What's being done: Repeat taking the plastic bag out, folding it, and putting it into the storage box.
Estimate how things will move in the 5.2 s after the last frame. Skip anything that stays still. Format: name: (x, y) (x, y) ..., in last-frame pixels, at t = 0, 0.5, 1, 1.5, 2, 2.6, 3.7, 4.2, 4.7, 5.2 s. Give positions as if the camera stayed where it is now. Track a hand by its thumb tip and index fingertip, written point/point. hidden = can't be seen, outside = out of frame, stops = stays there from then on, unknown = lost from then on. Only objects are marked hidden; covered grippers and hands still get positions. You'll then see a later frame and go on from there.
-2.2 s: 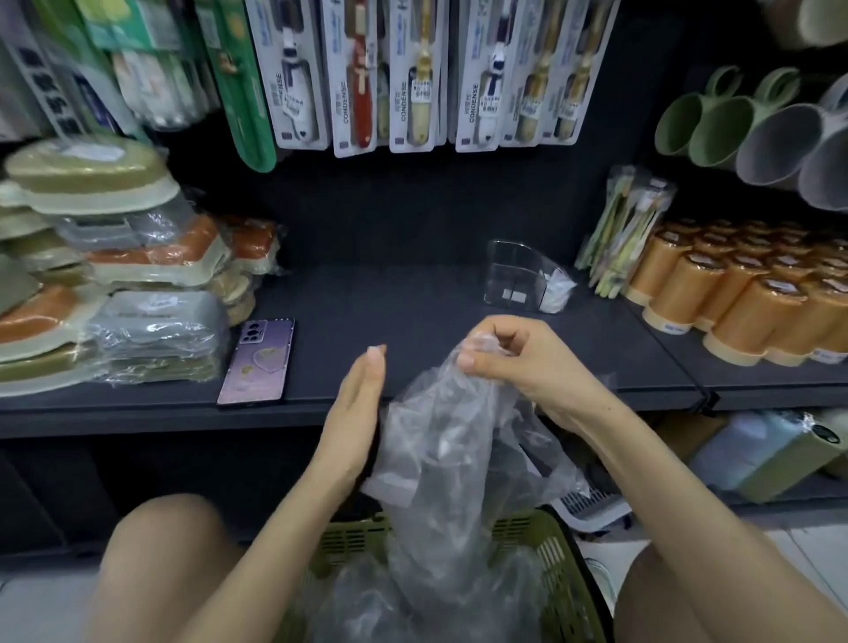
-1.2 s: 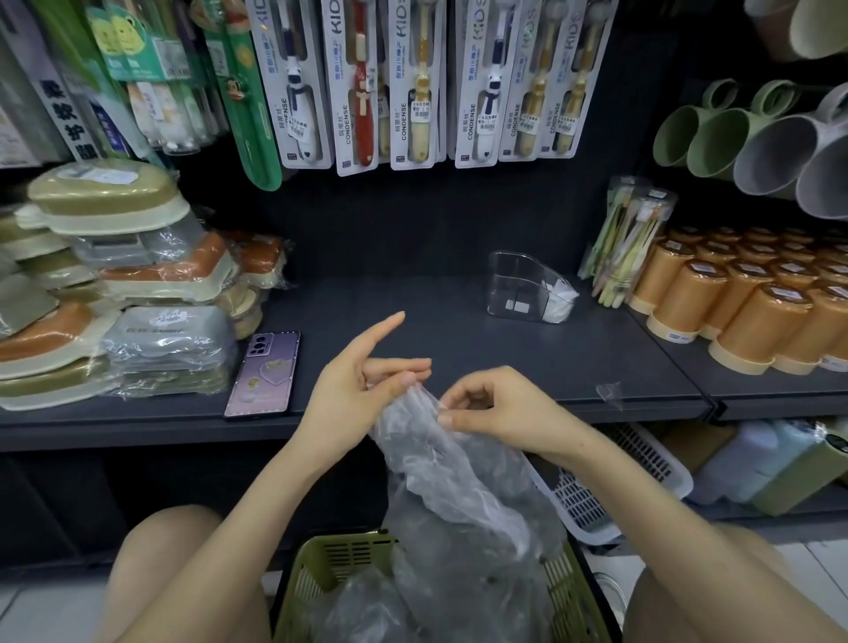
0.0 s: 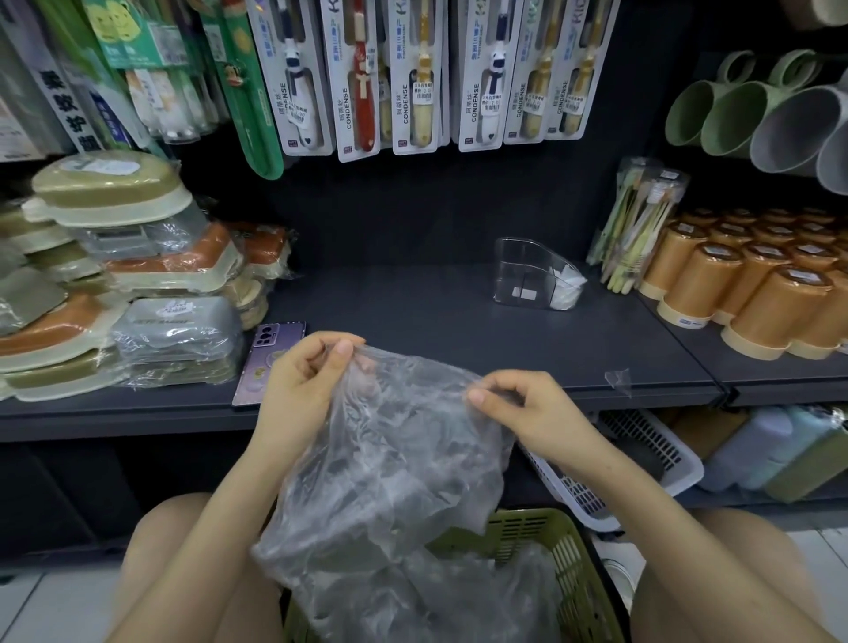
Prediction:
translucent plastic bag: (395, 457) (417, 466) (422, 480) (461, 481) (501, 428) (512, 433) (424, 438) (417, 439) (421, 449) (420, 500)
left hand: (348, 339)/(364, 340) (381, 366)/(388, 369) (431, 407)/(426, 374) (450, 428)/(440, 406) (377, 391)/(373, 409) (420, 404)/(422, 398) (381, 355)/(377, 368) (358, 360)/(361, 358) (375, 365)/(389, 369) (364, 381)/(380, 380)
right hand: (467, 391)/(460, 404) (498, 363)/(495, 343) (456, 400)/(442, 402) (468, 389)/(461, 374) (561, 306)/(551, 333) (554, 310)/(567, 356) (448, 420)/(453, 403) (490, 394)/(504, 401) (425, 475)/(431, 459) (422, 430)/(420, 391)

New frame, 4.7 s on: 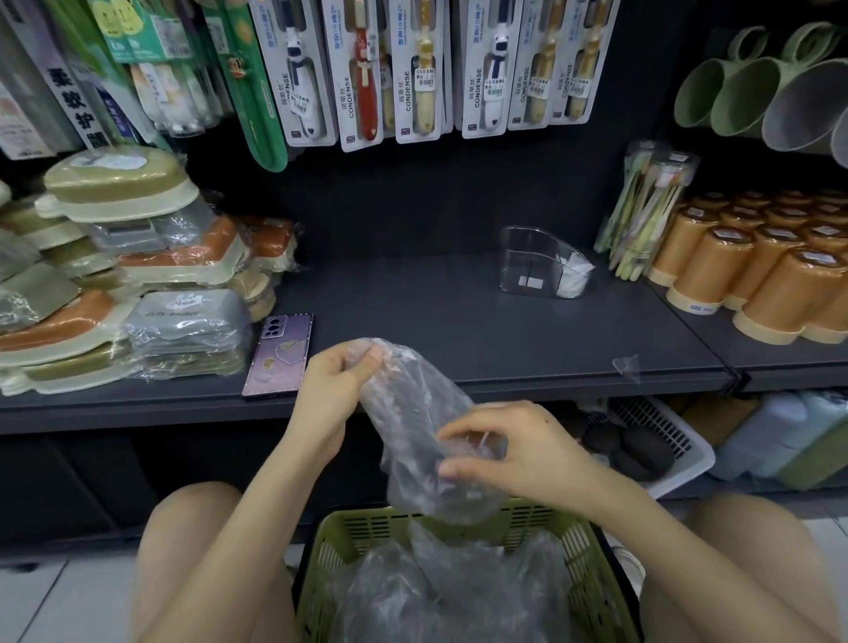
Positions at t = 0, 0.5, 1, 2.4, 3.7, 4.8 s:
translucent plastic bag: (427, 435) (426, 484) (444, 480) (423, 458) (388, 388) (407, 361)
left hand: (381, 353)/(394, 357) (369, 368)/(385, 366) (365, 378)/(376, 378) (458, 347)/(467, 355) (283, 307)/(287, 310) (292, 281)/(302, 296)
right hand: (431, 459)/(437, 444) (428, 417)/(425, 378) (480, 370)/(481, 375) (461, 359)/(458, 346) (551, 364)/(554, 380) (604, 278)/(600, 262)

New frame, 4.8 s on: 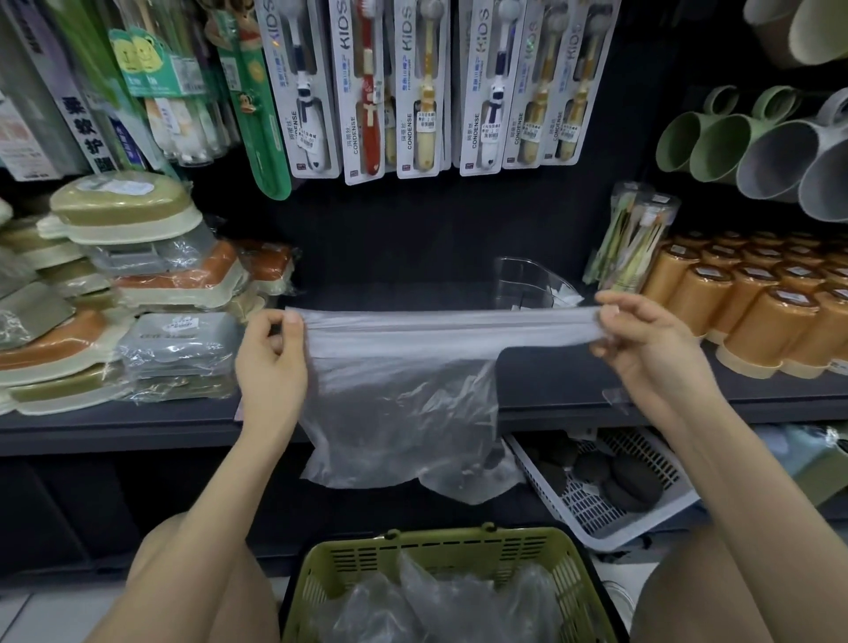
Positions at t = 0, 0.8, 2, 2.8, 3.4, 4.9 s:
translucent plastic bag: (404, 391) (410, 352) (427, 349) (435, 365) (435, 367) (444, 381)
left hand: (293, 310)/(302, 324) (329, 308)/(339, 350) (328, 368)/(332, 370) (365, 380)/(352, 389) (394, 396)/(378, 363) (341, 365)/(372, 392)
right hand: (595, 314)/(591, 299) (446, 394)/(456, 390) (545, 375)/(549, 373) (550, 367)/(554, 383) (585, 361)/(579, 376) (472, 371)/(479, 381)

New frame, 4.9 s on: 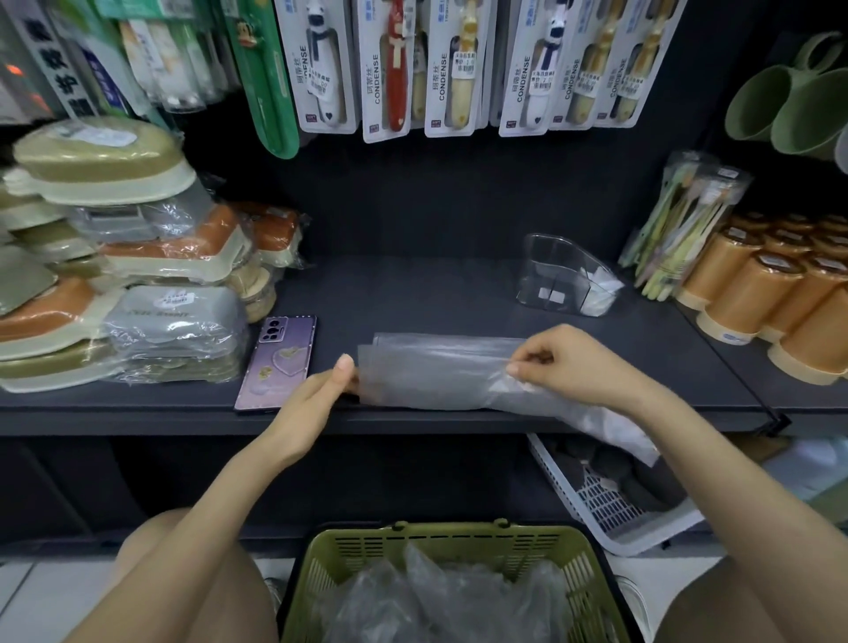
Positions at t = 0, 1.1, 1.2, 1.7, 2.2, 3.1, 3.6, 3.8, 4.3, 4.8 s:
translucent plastic bag: (470, 379) (458, 366) (459, 364) (462, 360) (469, 367) (484, 380) (478, 377) (479, 375) (477, 370) (489, 371)
left hand: (354, 358)/(388, 385) (427, 363)/(413, 327) (435, 365)/(408, 326) (435, 373)/(411, 329) (433, 370)/(410, 330) (413, 423)/(413, 402) (399, 400)/(401, 394) (393, 388)/(395, 386) (380, 354)/(378, 357) (438, 363)/(430, 342)
right hand: (502, 367)/(509, 380) (474, 343)/(476, 349) (477, 340)/(479, 346) (427, 358)/(428, 347) (500, 345)/(496, 314) (496, 387)/(499, 404) (509, 404)/(503, 393) (512, 377)/(508, 384) (503, 351)/(521, 378) (504, 356)/(524, 374)

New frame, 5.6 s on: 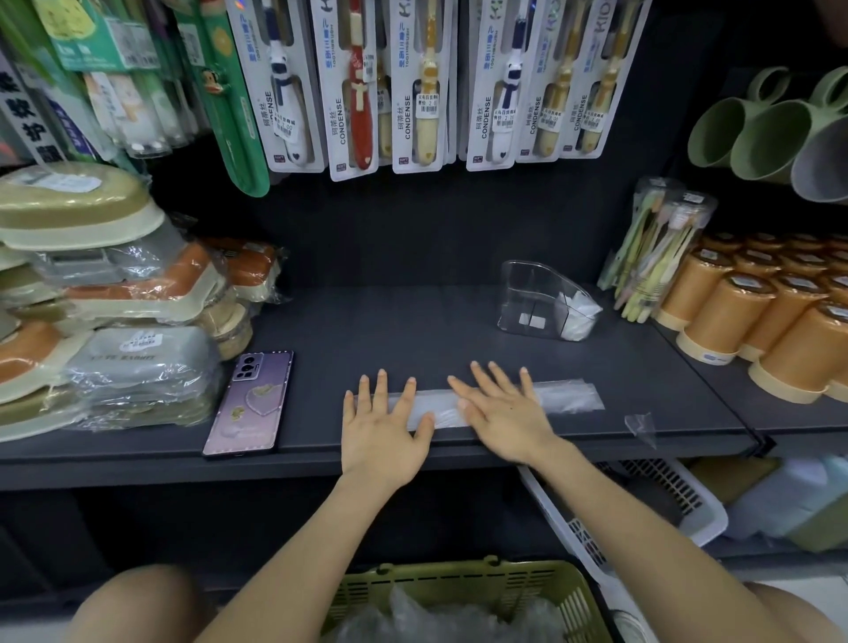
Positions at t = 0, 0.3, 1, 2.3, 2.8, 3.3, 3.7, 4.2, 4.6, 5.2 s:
translucent plastic bag: (457, 404) (482, 403) (478, 439) (425, 384) (436, 410) (442, 409) (460, 421) (456, 404) (458, 405) (463, 405)
left hand: (427, 408)/(409, 370) (427, 410)/(411, 370) (491, 469)/(488, 414) (425, 374)/(437, 374) (398, 372)/(383, 358) (394, 370)/(386, 347) (456, 405)/(455, 374) (447, 395)/(436, 365) (427, 396)/(423, 365) (420, 397)/(420, 364)
right hand: (464, 398)/(454, 371) (525, 368)/(520, 360) (510, 423)/(515, 442) (445, 391)/(452, 403) (464, 418)/(473, 423) (474, 421)/(480, 423) (479, 419)/(484, 419) (473, 417)/(471, 411) (493, 429)/(483, 384) (509, 397)/(518, 417)

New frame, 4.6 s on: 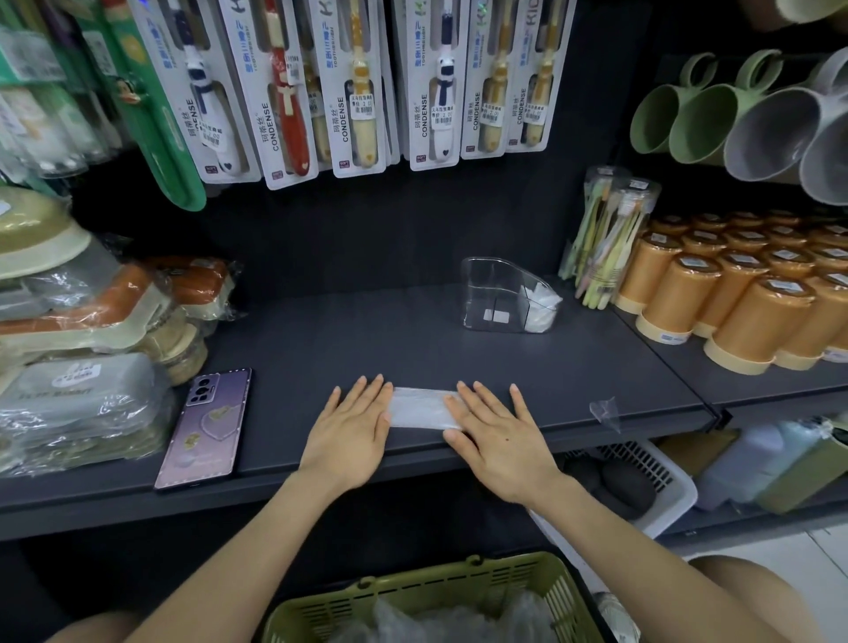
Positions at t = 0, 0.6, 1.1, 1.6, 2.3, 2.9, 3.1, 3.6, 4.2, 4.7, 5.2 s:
translucent plastic bag: (424, 408) (430, 407) (416, 395) (412, 398) (415, 399) (435, 402) (444, 383) (451, 377) (470, 361) (477, 337) (501, 325)
left hand: (392, 402)/(388, 371) (385, 404)/(384, 370) (345, 375)/(343, 354) (409, 393)/(413, 388) (404, 401)/(411, 387) (430, 395)/(440, 387) (438, 395)/(442, 372) (443, 381)/(453, 367) (456, 368)/(439, 381) (462, 345)/(451, 359) (486, 336)/(479, 347)
right hand: (457, 430)/(448, 384) (475, 395)/(487, 414) (469, 373)/(475, 382) (439, 322)/(431, 298) (424, 394)/(419, 392) (461, 372)/(438, 371) (471, 361)/(460, 333) (479, 359)/(471, 369) (489, 341)/(488, 336) (493, 340)/(494, 317) (515, 324)/(515, 333)

